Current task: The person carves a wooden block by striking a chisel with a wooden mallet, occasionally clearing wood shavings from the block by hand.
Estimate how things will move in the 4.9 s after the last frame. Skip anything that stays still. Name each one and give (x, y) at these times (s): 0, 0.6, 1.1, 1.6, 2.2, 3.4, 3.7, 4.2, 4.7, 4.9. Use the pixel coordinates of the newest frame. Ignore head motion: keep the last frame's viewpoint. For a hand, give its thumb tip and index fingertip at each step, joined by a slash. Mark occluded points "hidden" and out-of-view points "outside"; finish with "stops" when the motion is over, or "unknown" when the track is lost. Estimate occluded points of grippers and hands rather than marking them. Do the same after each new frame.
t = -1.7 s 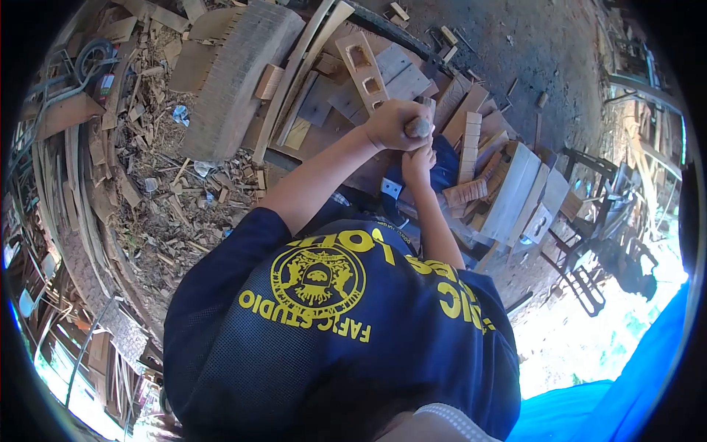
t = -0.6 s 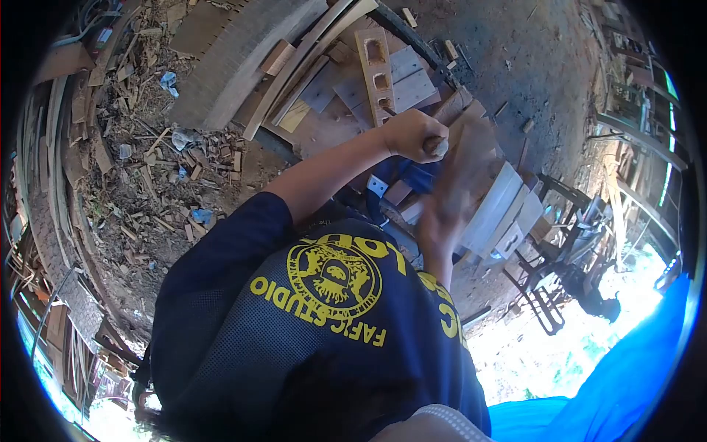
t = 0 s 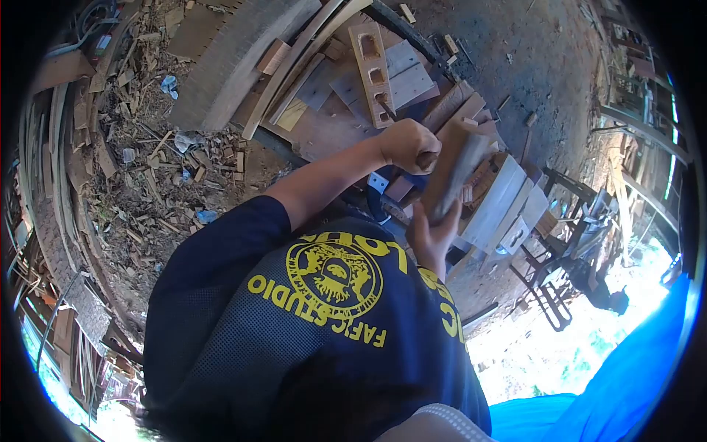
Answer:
wooden-handled chisel: (418, 152) (424, 140) (425, 158) (430, 151) (390, 103) (429, 158) (432, 152) (447, 132) (456, 123) (456, 122)
rectangular wooden mallet: (451, 171) (513, 246) (479, 183) (487, 186) (428, 173) (448, 184) (454, 184) (457, 182) (483, 185) (549, 230)
left hand: (430, 163)/(427, 156) (435, 151)/(430, 142) (434, 164)/(431, 156) (442, 157)/(434, 148) (427, 155)/(426, 141) (438, 162)/(442, 150) (442, 158)/(446, 146) (455, 137)/(455, 124) (460, 131)/(463, 118) (463, 130)/(463, 115)
right hand: (420, 205)/(443, 193) (452, 231)/(477, 209) (443, 206)/(464, 194) (456, 206)/(480, 192) (403, 205)/(432, 188) (415, 212)/(439, 197) (418, 210)/(442, 194) (419, 206)/(443, 191) (442, 211)/(466, 198) (502, 220)/(523, 199)

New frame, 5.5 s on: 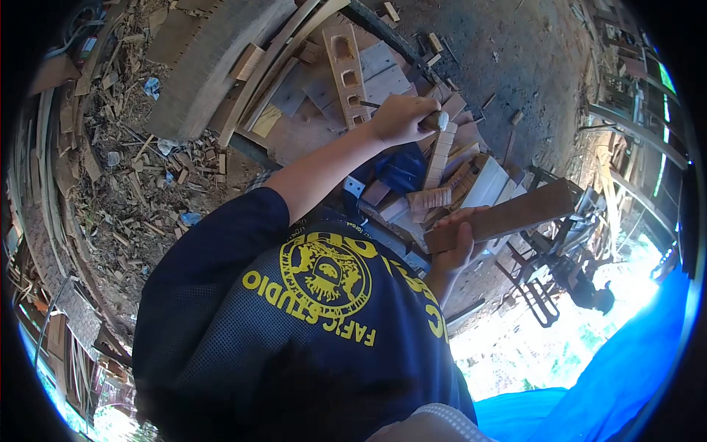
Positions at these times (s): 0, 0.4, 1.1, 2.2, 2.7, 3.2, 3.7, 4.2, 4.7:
wooden-handled chisel: (429, 120) (429, 119) (430, 117) (426, 145) (411, 167) (426, 152) (425, 146) (423, 130) (419, 125)
rectangular wooden mallet: (505, 217) (498, 214) (519, 254) (442, 184) (463, 222) (464, 218) (461, 213) (463, 200) (463, 191)
left hand: (435, 126)/(435, 112) (435, 124)/(435, 111) (440, 124)/(432, 111) (429, 150)/(430, 138) (418, 171)/(416, 161) (431, 157)/(431, 145) (433, 151)/(430, 139) (435, 135)/(428, 123) (429, 128)/(424, 118)
right hand: (464, 225)/(477, 204) (460, 223)/(469, 207) (464, 222)/(487, 199) (422, 215)/(432, 201) (439, 245)/(444, 234) (439, 241)/(443, 231) (435, 237)/(441, 226) (437, 227)/(447, 213) (436, 219)/(448, 204)

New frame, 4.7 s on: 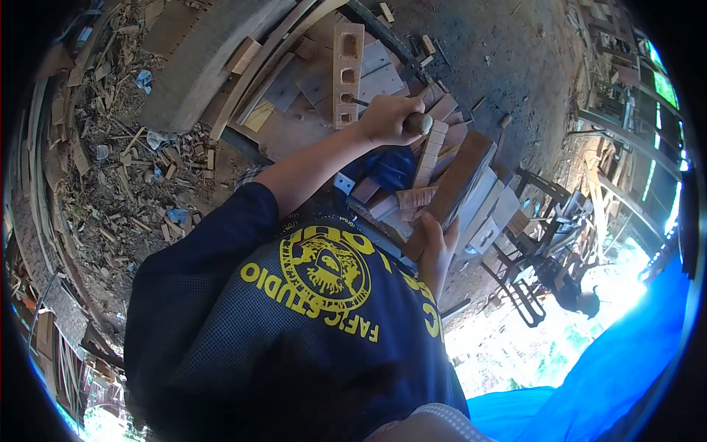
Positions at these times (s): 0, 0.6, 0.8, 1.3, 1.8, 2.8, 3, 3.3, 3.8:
wooden-handled chisel: (413, 123) (413, 120) (411, 133) (413, 148) (400, 162) (348, 64) (367, 73) (344, 71) (361, 106)
rectangular wooden mallet: (455, 188) (516, 243) (430, 164) (473, 204) (418, 183) (436, 216) (428, 213) (423, 214) (415, 217)
left hand: (422, 126)/(418, 116) (424, 129)/(417, 113) (420, 139)/(415, 125) (420, 153)/(417, 139) (404, 169)/(404, 157) (368, 76)/(363, 69) (370, 88)/(372, 81) (361, 88)/(363, 75) (382, 112)/(373, 115)
right hand: (428, 214)/(439, 200) (459, 226)/(476, 203) (406, 194)/(435, 182) (424, 218)/(441, 203) (397, 225)/(413, 212) (415, 238)/(422, 224) (409, 241)/(415, 224) (405, 246)/(408, 225) (401, 250)/(403, 227)

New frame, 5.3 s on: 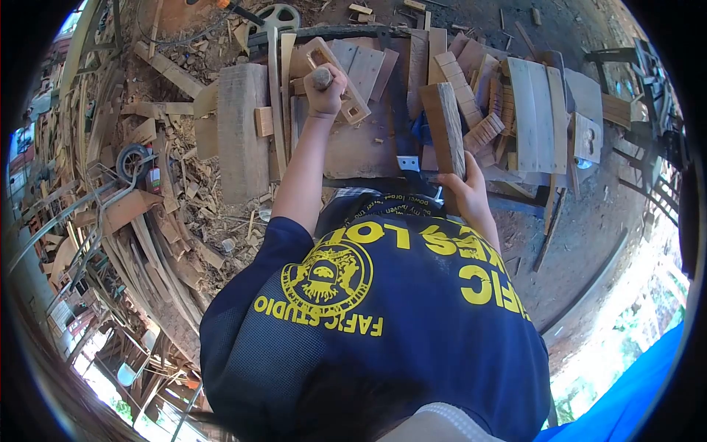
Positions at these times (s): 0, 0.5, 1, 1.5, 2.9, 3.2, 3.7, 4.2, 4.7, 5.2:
wooden-handled chisel: (321, 78) (337, 81) (317, 81) (331, 81) (376, 114) (388, 130) (360, 129) (295, 95) (299, 94) (347, 94)
rectangular wooden mallet: (444, 135) (443, 133) (442, 133) (437, 135) (458, 148) (408, 135) (460, 132) (473, 135) (475, 136) (450, 120)
left hand: (342, 75)/(339, 83) (352, 79)/(350, 84) (336, 77)/(333, 84) (348, 78)/(346, 84) (386, 112)/(373, 111) (400, 131)/(386, 124) (370, 124)/(362, 125) (311, 89)/(311, 97) (317, 87)/(316, 95) (355, 92)/(350, 94)
right hand: (443, 175)/(448, 154) (442, 174)/(448, 154) (441, 174)/(448, 155) (437, 176)/(444, 156) (392, 169)/(407, 140) (405, 179)/(425, 148) (431, 183)/(456, 145) (441, 184)/(464, 152) (444, 180)/(465, 152) (431, 168)/(449, 135)

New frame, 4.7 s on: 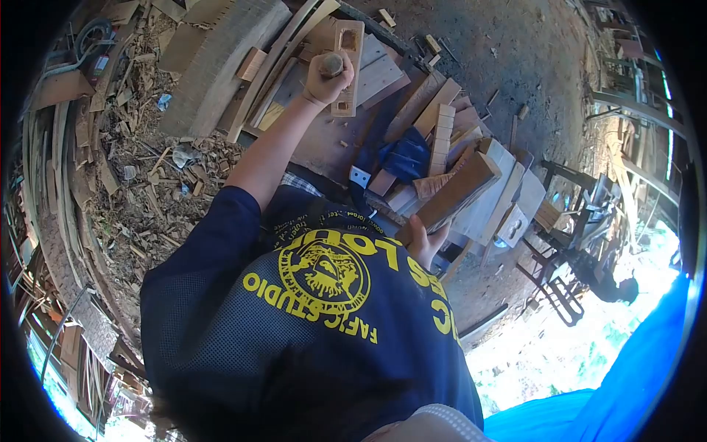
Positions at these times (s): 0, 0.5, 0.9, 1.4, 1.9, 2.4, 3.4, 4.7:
wooden-handled chisel: (330, 65) (374, 96) (370, 96) (335, 92) (372, 136) (371, 123) (371, 124) hidden
rectangular wooden mallet: (455, 194) (450, 175) (395, 103) (380, 143) (449, 168) (448, 165) (480, 201) (383, 131)
left hand: (352, 71)/(345, 78) (382, 99)/(376, 98) (379, 106)/(369, 102) (382, 129)/(380, 118) (383, 138)/(372, 129) (381, 127)/(370, 120) (381, 129)/(381, 112) (380, 113)/(367, 104)
right hand: (412, 217)/(437, 202) (414, 204)/(439, 184) (375, 162)/(408, 143) (369, 188)/(393, 171) (397, 198)/(438, 172) (399, 198)/(437, 170) (378, 183)/(395, 164) (388, 213)/(388, 196)

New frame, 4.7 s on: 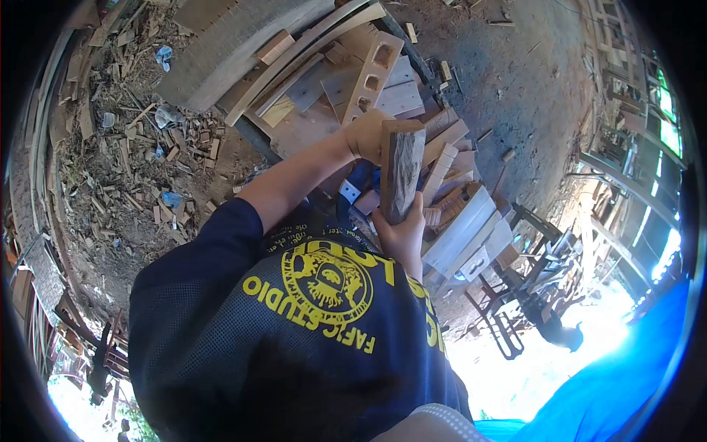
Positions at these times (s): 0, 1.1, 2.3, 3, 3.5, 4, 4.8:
wooden-handled chisel: hidden (385, 159) (366, 119) (397, 161) (398, 155) (402, 154) (381, 169)
rectangular wooden mallet: (401, 169) (426, 227) (379, 187) (419, 194) (421, 190) (468, 276) (416, 205)
left hand: (405, 152)/(395, 139) (391, 170)/(393, 155) (378, 179)/(380, 170) (407, 172)/(413, 153) (408, 165)/(407, 149) (410, 162)/(400, 148) (385, 179)/(387, 165)
right hand: (386, 250)/(389, 233) (380, 227)/(403, 218) (366, 221)/(392, 209) (386, 218)/(412, 209) (387, 214)/(414, 206) (410, 243)/(438, 228) (385, 231)/(408, 220)

